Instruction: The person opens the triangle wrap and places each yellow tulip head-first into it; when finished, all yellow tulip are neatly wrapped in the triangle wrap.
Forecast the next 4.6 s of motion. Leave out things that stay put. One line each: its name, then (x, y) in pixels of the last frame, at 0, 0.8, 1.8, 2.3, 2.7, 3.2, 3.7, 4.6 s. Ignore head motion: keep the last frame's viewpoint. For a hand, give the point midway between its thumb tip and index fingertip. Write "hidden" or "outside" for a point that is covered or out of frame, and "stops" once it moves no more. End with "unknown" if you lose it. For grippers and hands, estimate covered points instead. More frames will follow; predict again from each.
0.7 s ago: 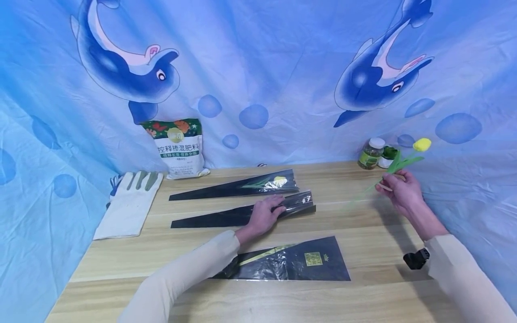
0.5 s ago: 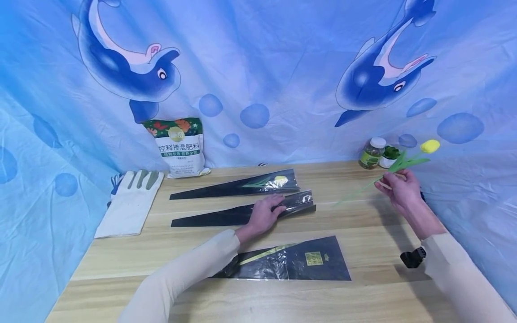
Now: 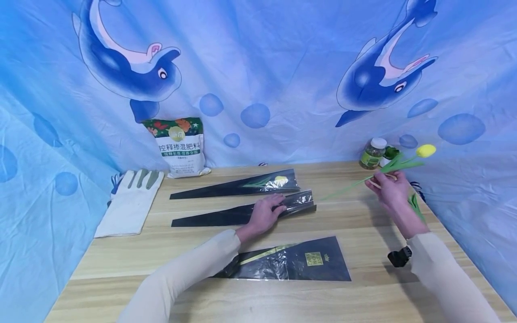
yellow tulip: (376, 175) (356, 180) (333, 189) (327, 192) (324, 192) (317, 194) (312, 195) (304, 197)
right hand: (379, 171) (355, 178) (331, 186) (337, 183) (336, 184) (334, 186) (331, 188) (325, 191)

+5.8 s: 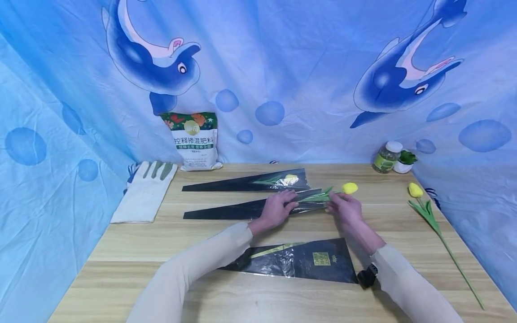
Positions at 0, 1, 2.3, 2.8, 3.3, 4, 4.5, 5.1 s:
yellow tulip: (303, 200) (299, 202) (296, 205) (291, 205) (283, 205) (273, 207) (266, 208) (263, 208)
right hand: (328, 195) (325, 201) (345, 200) (342, 200) (332, 201) (327, 201) (325, 199) (321, 199)

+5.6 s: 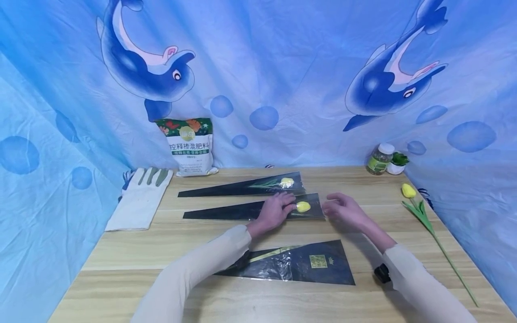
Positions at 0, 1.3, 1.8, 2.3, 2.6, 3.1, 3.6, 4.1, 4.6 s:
black triangle wrap with gold stripe and label: (275, 264) (273, 261) (274, 254) stops
left hand: (293, 203) (319, 262) (318, 252) (317, 250) (317, 249) (316, 245) stops
right hand: (324, 202) (349, 225) (348, 228) (347, 229) (348, 229) (348, 231) (347, 226) (346, 230) (343, 232)

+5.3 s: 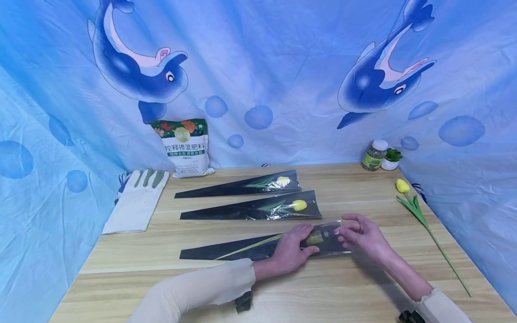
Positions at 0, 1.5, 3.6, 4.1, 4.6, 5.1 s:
yellow tulip: (427, 227) (427, 227) hidden hidden (415, 223) (403, 208)

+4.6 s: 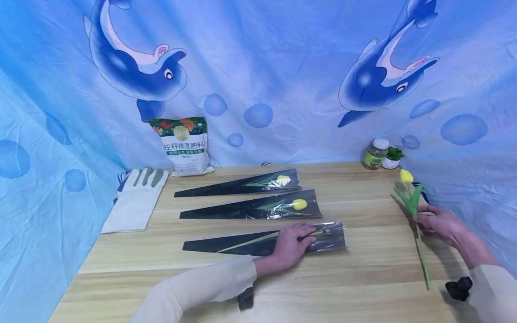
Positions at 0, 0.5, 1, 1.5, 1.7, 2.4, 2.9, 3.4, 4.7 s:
yellow tulip: (416, 223) (405, 208) (404, 199) (396, 202) (390, 205) (378, 213) (370, 218) (364, 219) (351, 225)
right hand: (415, 218) (407, 203) (410, 196) (398, 200) (392, 203) (377, 215) (371, 216) (378, 212) (370, 219)

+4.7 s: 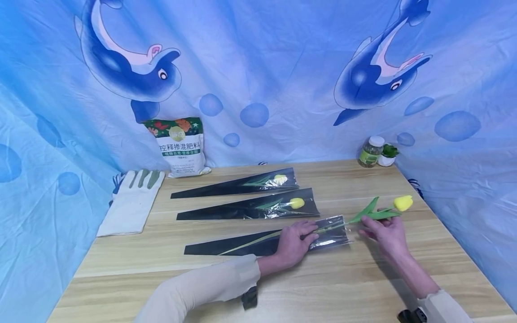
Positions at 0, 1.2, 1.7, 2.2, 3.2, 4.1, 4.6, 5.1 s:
yellow tulip: (347, 223) (337, 225) (327, 228) (322, 230) (314, 234) (313, 235) (306, 235) (294, 236)
right hand: (367, 217) (367, 220) (357, 226) (355, 227) (354, 239) (371, 229) (363, 228) (350, 229)

